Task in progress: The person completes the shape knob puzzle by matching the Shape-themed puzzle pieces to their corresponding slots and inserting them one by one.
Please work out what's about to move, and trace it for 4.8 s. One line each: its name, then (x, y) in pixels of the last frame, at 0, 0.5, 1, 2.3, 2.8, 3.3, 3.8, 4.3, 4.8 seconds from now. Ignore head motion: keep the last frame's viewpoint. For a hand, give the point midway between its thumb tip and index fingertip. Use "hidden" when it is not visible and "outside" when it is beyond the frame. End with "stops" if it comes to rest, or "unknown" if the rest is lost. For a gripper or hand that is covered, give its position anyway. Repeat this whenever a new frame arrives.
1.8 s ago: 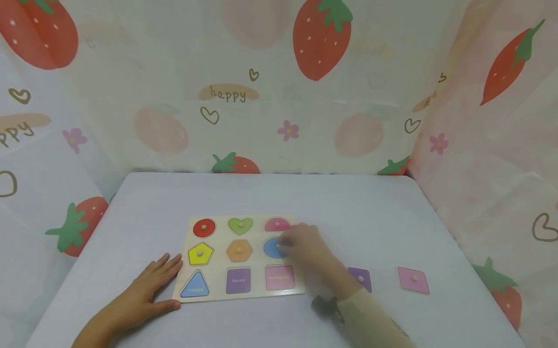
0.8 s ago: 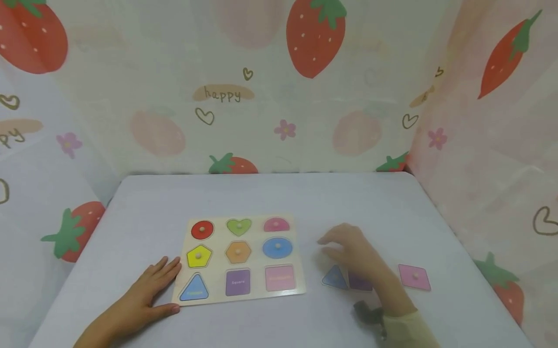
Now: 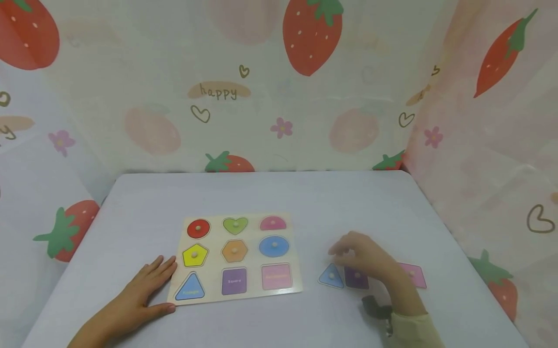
blue triangle puzzle piece: (331, 276) (331, 276) (331, 276) (328, 274) (322, 262) (307, 252) (275, 248) (236, 254) (186, 272)
right hand: (325, 252) (323, 263) (323, 265) (322, 264) (317, 254) (302, 247) (274, 244) (238, 251) (192, 264)

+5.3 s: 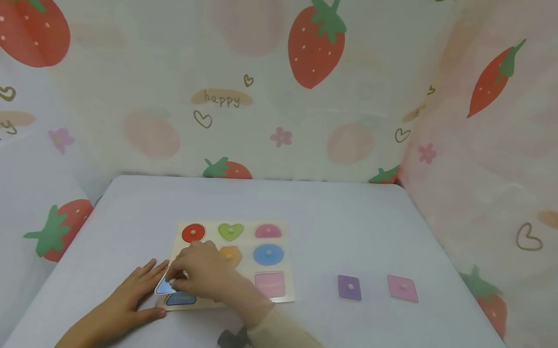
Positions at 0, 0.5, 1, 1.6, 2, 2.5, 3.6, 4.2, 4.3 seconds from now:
blue triangle puzzle piece: (170, 283) (180, 285) (181, 292) stops
right hand: (175, 276) (184, 277) (185, 282) (183, 287) (182, 287) (182, 285) (264, 255) (320, 252) (327, 252)

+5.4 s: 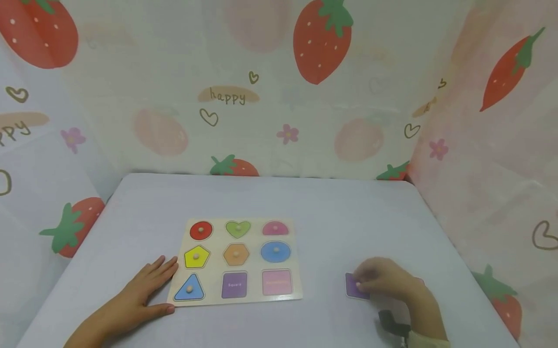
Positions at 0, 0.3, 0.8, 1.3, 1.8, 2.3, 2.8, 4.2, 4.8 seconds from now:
purple square puzzle piece: (357, 285) (356, 285) (338, 271) (312, 261) (276, 259) (246, 266) (237, 272) (234, 282) (233, 283)
right hand: (346, 275) (347, 276) (330, 264) (305, 255) (272, 255) (244, 261) (236, 265) (233, 274) (233, 277)

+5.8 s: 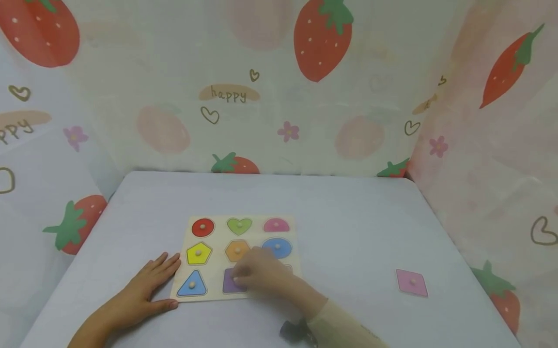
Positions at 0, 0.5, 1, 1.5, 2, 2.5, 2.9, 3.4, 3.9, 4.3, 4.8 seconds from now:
pink rectangle puzzle piece: (412, 283) (412, 283) (412, 283) (412, 283) (412, 283) (412, 283) (412, 283) (411, 281) (410, 281) (409, 280) (393, 269)
right hand: (235, 274) (241, 263) (281, 246) (321, 243) (358, 245) (382, 256) (394, 264) (393, 272) (396, 275) (396, 272) (379, 261)

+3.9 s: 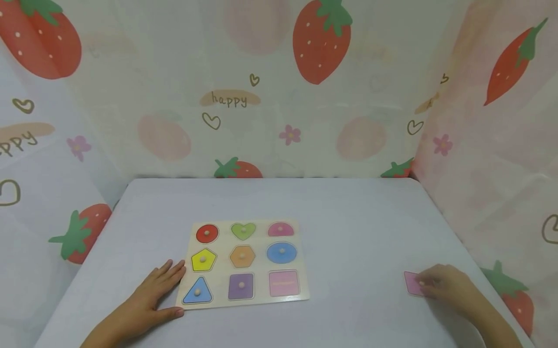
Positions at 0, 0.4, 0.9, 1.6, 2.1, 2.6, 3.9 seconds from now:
pink rectangle puzzle piece: (419, 284) (418, 282) (402, 272) (368, 263) (340, 263) (315, 262) (285, 277)
right hand: (404, 277) (404, 274) (386, 263) (356, 255) (330, 255) (307, 256) (282, 268)

